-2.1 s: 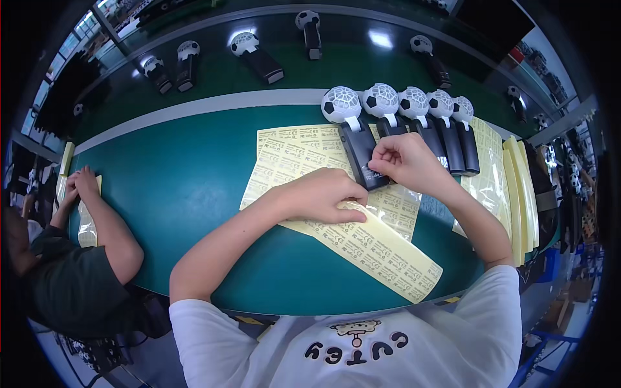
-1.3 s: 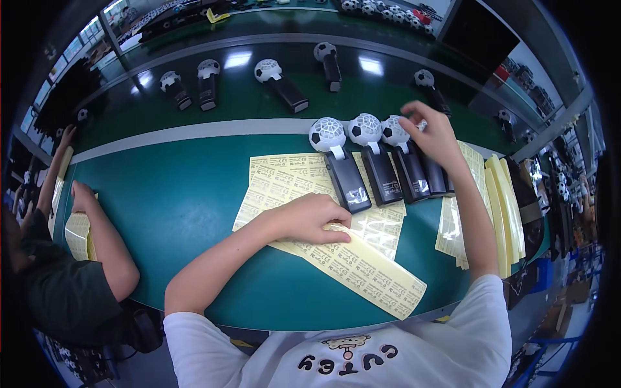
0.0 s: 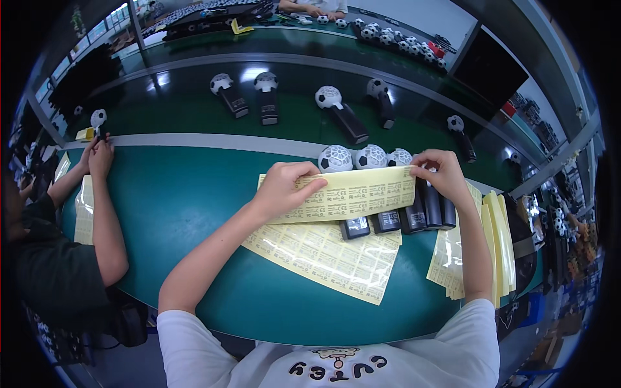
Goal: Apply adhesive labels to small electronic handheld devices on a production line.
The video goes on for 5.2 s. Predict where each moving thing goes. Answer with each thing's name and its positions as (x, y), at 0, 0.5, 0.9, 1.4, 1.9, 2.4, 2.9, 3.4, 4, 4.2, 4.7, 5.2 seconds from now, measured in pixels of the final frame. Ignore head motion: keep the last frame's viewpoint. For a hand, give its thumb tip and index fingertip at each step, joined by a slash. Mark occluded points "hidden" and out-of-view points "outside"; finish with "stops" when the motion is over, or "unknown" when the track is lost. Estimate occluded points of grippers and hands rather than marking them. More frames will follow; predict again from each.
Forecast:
folded yellow label strip: (340, 196) (340, 193) (345, 195) (341, 192) (346, 202) (344, 203) (342, 203) (362, 225) (383, 258) (382, 262) (401, 281) (401, 283)
left hand: (324, 183)/(318, 179) (319, 181)/(312, 179) (313, 181)/(308, 183) (311, 179)/(306, 181) (314, 189)/(309, 189) (311, 190)/(306, 189) (310, 189)/(307, 188) (336, 211)/(330, 207) (360, 244)/(360, 237) (359, 250)/(359, 243) (365, 267)/(367, 259) (367, 266)/(368, 259)
right hand: (414, 169)/(411, 159) (411, 168)/(412, 166) (405, 159)/(401, 153) (405, 165)/(403, 162) (417, 142)/(419, 140) (429, 148)/(430, 147) (440, 146)/(446, 138) (416, 206)/(412, 189) (381, 246)/(378, 238) (375, 252)/(375, 246) (443, 212)/(444, 210) (431, 209)/(434, 211)

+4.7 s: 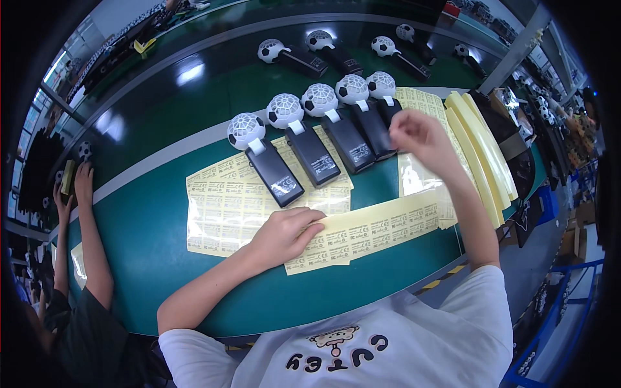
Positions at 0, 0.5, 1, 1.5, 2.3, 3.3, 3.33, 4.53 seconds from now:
folded yellow label strip: (369, 231) (370, 233) (368, 231) (364, 221) (373, 225) (374, 223) (374, 223) (359, 215)
black device with soccer-ball head: (339, 129) (339, 129) (339, 129) (339, 129) (339, 129) (339, 129) (339, 129) (299, 67)
black device with soccer-ball head: (366, 116) (366, 116) (366, 116) (366, 116) (366, 116) (366, 116) (366, 116) (334, 59)
black device with soccer-ball head: (388, 104) (388, 104) (388, 104) (388, 104) (388, 104) (388, 104) (388, 104) (359, 54)
left hand: (320, 229)/(321, 219) (322, 227)/(322, 218) (321, 230)/(322, 219) (328, 224)/(321, 199) (310, 219)/(315, 193) (309, 219)/(317, 201) (309, 219)/(318, 201) (302, 193)/(318, 187)
right hand: (390, 136)/(391, 134) (382, 136)/(387, 137) (385, 137)/(388, 130) (328, 227)/(323, 209) (328, 216)/(331, 212) (404, 131)/(408, 132) (404, 131)/(408, 132) (326, 99)/(331, 63)

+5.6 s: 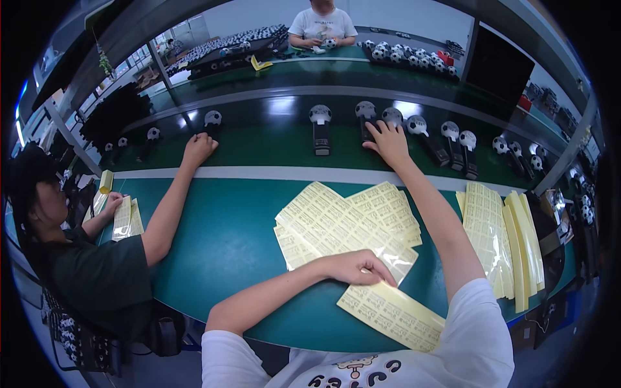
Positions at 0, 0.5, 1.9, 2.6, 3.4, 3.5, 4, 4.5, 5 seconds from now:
folded yellow label strip: (396, 315) (386, 289) (408, 211) (402, 213) (402, 214) (402, 214) (401, 208) (371, 193) (373, 202)
black device with soccer-ball head: (367, 124) (422, 131) stops
black device with soccer-ball head: (393, 124) (439, 137) stops
yellow label sheets: (383, 211) (382, 205) (304, 218) stops
small clear adhesive label: hidden hidden hidden hidden hidden hidden (380, 157) (403, 155) (393, 166)
left hand: (376, 281)/(392, 284) (353, 249)/(365, 252) (358, 213)/(363, 190) (362, 216)/(368, 184) (355, 219)/(368, 185) (354, 218)/(367, 183) (360, 212)/(370, 210) (332, 201)/(345, 198) (346, 217)/(344, 214)
right hand: (363, 145)/(367, 125) (378, 244)/(370, 220) (373, 213)/(372, 203) (369, 211)/(365, 205) (369, 211)/(366, 206) (370, 209)/(367, 204) (387, 176)/(388, 159) (406, 197)/(402, 164) (398, 210)/(394, 173)

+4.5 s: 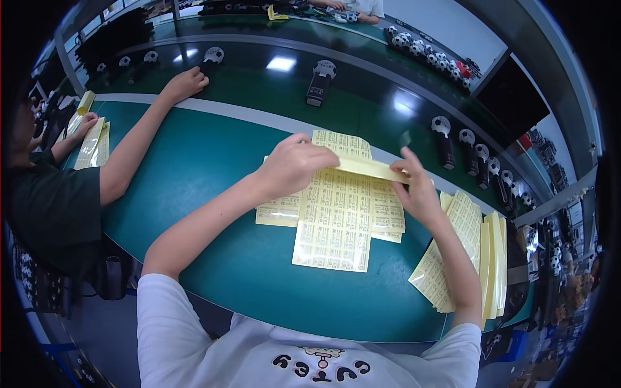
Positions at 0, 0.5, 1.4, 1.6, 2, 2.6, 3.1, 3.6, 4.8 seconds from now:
folded yellow label strip: (361, 168) (359, 177) (366, 173) (364, 188) (364, 192) (367, 196) (374, 160) (370, 158) (387, 140)
small clear adhesive label: (406, 139) (390, 146) (374, 154) (388, 141) (377, 166) (376, 167) (417, 141) (412, 136) (426, 139)
left hand: (318, 165)/(333, 165) (327, 185)/(326, 182) (326, 174)/(322, 167) (326, 172)/(319, 166) (362, 188)/(346, 188) (360, 188)/(345, 187) (348, 192)/(364, 177) (309, 239)/(337, 214) (357, 220)/(359, 192)
right hand: (395, 183)/(402, 148) (383, 193)/(390, 154) (391, 185)/(383, 159) (395, 186)/(392, 151) (388, 194)/(383, 169) (387, 194)/(378, 173) (403, 179)/(418, 150) (400, 172)/(410, 144) (413, 165)/(423, 141)

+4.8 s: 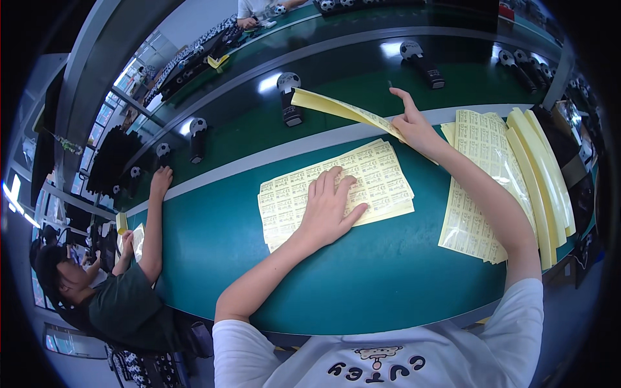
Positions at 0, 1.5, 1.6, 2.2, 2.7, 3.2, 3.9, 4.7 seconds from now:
folded yellow label strip: (354, 113) (360, 185) (359, 187) (362, 186) (362, 185) (359, 186) (369, 180) (371, 187)
small clear adhesive label: (390, 84) (354, 144) (357, 145) (355, 146) (354, 148) (354, 148) (383, 128) (325, 94)
left hand: (363, 206)/(351, 179) (363, 176)/(350, 182) (365, 176)/(352, 183) (363, 175)/(352, 182) (362, 175)/(351, 182) (362, 176)/(351, 182) (364, 175)/(350, 182) (372, 181)/(358, 184)
right hand: (394, 119)/(391, 89) (383, 170)/(356, 146) (385, 171)/(358, 148) (384, 170)/(357, 150) (383, 171)/(357, 151) (383, 170)/(358, 156) (387, 127)/(389, 125) (327, 90)/(331, 91)

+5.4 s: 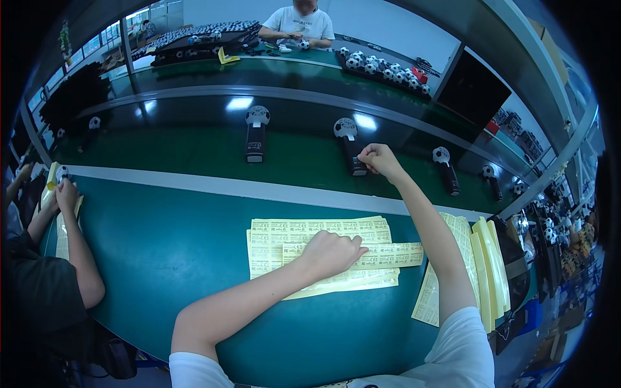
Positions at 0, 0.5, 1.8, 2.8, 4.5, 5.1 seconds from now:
folded yellow label strip: (361, 255) (360, 253) (358, 225) (347, 248) (335, 242) (332, 241)
small clear adhesive label: (357, 160) (373, 164) hidden hidden hidden hidden
left hand: (366, 251)/(347, 250) (364, 249)/(346, 247) (345, 226)/(333, 220) (349, 241)/(339, 241) (319, 228)/(308, 229) (313, 208)/(288, 221)
right hand: (359, 157)/(362, 158) (378, 159)/(390, 152) (384, 227)/(385, 220) (379, 246)/(375, 240) (368, 240)/(368, 236) (367, 240)/(367, 235)

